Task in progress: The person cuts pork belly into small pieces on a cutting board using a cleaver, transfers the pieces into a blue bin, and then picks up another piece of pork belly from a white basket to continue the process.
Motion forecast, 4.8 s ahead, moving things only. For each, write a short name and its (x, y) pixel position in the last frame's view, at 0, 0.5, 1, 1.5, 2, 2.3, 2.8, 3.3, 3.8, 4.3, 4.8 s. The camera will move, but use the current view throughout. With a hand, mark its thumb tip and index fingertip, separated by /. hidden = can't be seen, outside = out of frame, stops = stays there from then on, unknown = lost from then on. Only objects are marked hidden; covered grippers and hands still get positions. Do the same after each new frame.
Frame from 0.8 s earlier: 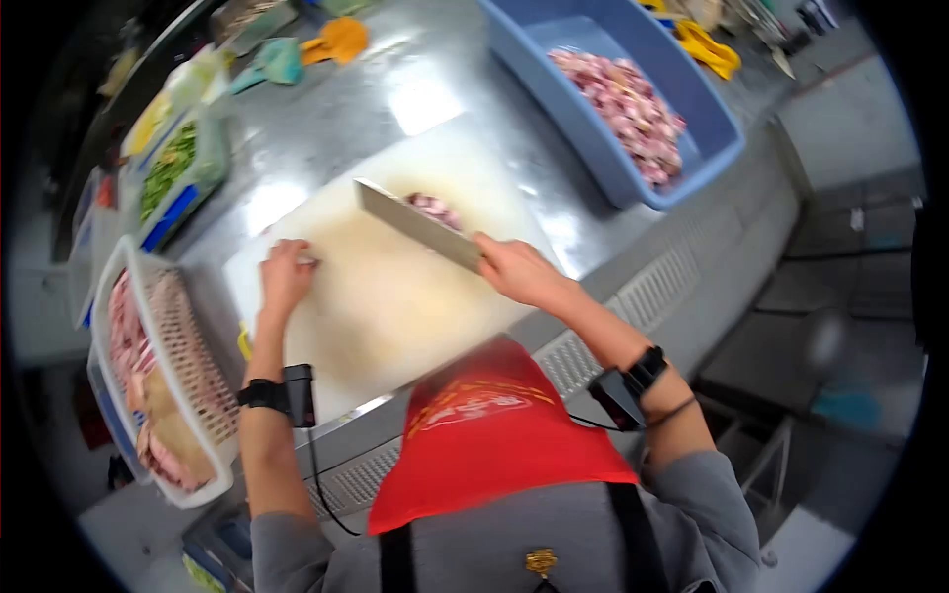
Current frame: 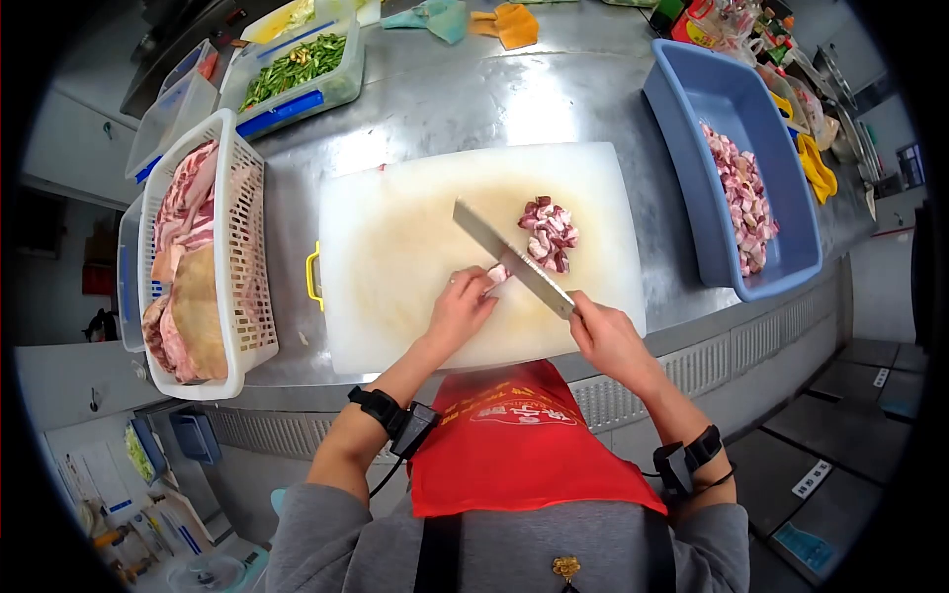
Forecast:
steel cleaver with wooden handle: (519, 265) (476, 253) (508, 290) (482, 269) (542, 271) (509, 309) (466, 283) (623, 260) (578, 272) (653, 233) (813, 173)
small strip of pork belly: (498, 274) (494, 272) (493, 293) (491, 277) (481, 286) (470, 293) (461, 292) hidden hidden hidden hidden
pile of diced pork belly: (549, 233) (549, 233) (549, 233) (549, 233) (549, 233) (549, 233) (549, 233) (543, 234) (545, 228) (633, 184) hidden
left hand: (491, 297)/(486, 277) (496, 304)/(500, 292) (489, 306)/(490, 298) (481, 296)/(482, 292) (474, 306)/(472, 300) (468, 314)/(463, 308) (457, 307)/(457, 302) (530, 265)/(516, 229) (572, 251)/(552, 203) (538, 209)/(518, 164) (399, 245)/(372, 215)
right hand: (574, 319)/(571, 302) (533, 298)/(529, 284) (571, 332)/(562, 316) (548, 311)/(539, 298) (593, 321)/(591, 309) (572, 345)/(567, 333) (531, 317)/(525, 302) (639, 301)/(635, 300) (587, 308)/(582, 304) (668, 280)/(659, 269) (807, 218)/(803, 216)

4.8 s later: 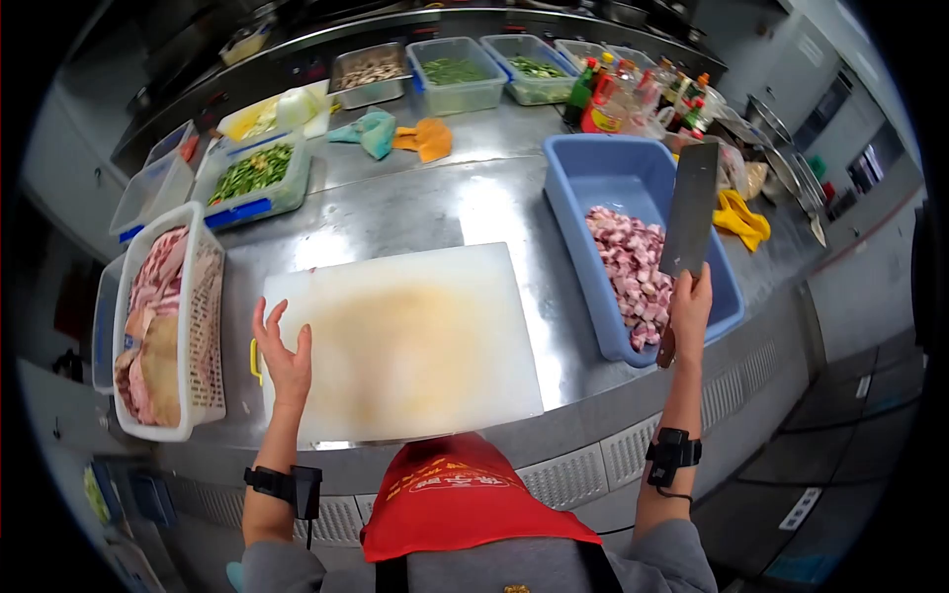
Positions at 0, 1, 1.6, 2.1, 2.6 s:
steel cleaver with wooden handle: (688, 225) (340, 348) (333, 354) (337, 355) (328, 353)
pork belly slab with tan skin: (160, 368) (178, 373) stops
left hand: (304, 330)/(284, 306) (157, 356)/(143, 337) (163, 336)/(151, 323) (165, 337)/(156, 319) (164, 339)/(159, 314)
right hand: (686, 271)/(684, 270) (360, 383)/(358, 378) (350, 391)/(348, 387) (354, 391)/(351, 387) (345, 392)/(342, 387)

